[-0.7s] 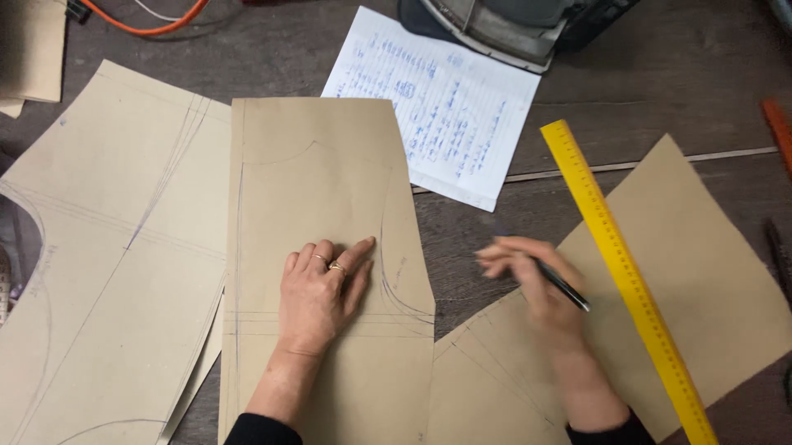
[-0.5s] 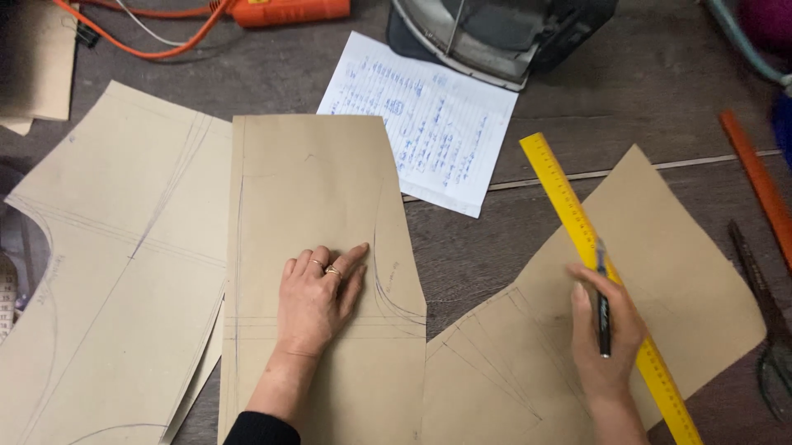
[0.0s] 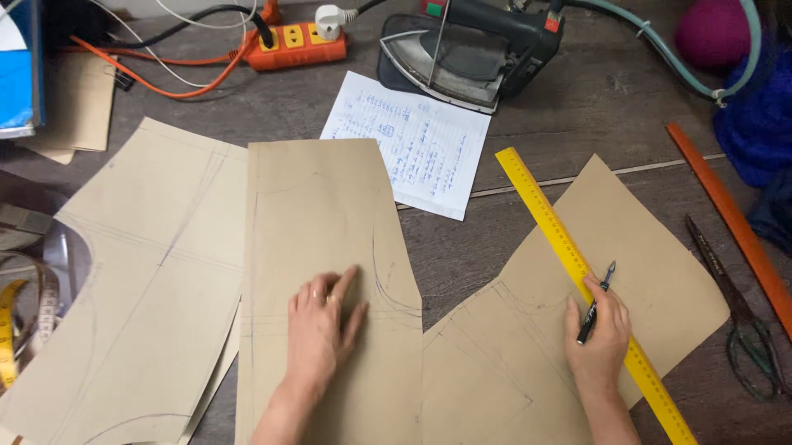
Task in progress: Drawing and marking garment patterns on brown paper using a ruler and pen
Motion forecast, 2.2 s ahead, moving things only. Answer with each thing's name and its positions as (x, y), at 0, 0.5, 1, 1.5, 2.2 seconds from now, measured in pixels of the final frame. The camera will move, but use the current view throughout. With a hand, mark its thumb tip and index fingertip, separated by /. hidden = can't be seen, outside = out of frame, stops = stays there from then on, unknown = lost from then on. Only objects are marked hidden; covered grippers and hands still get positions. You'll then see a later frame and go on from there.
black pen: (595, 304) (599, 307) (603, 306) (597, 292) (568, 336)
left hand: (364, 305)/(353, 268) (283, 426)/(244, 401) (385, 440)/(351, 398) (151, 440)/outside (146, 422)/(109, 423)
right hand: (573, 302)/(588, 280) (578, 305)/(590, 285) (582, 308)/(595, 286) (585, 308)/(588, 274) (548, 312)/(539, 301)

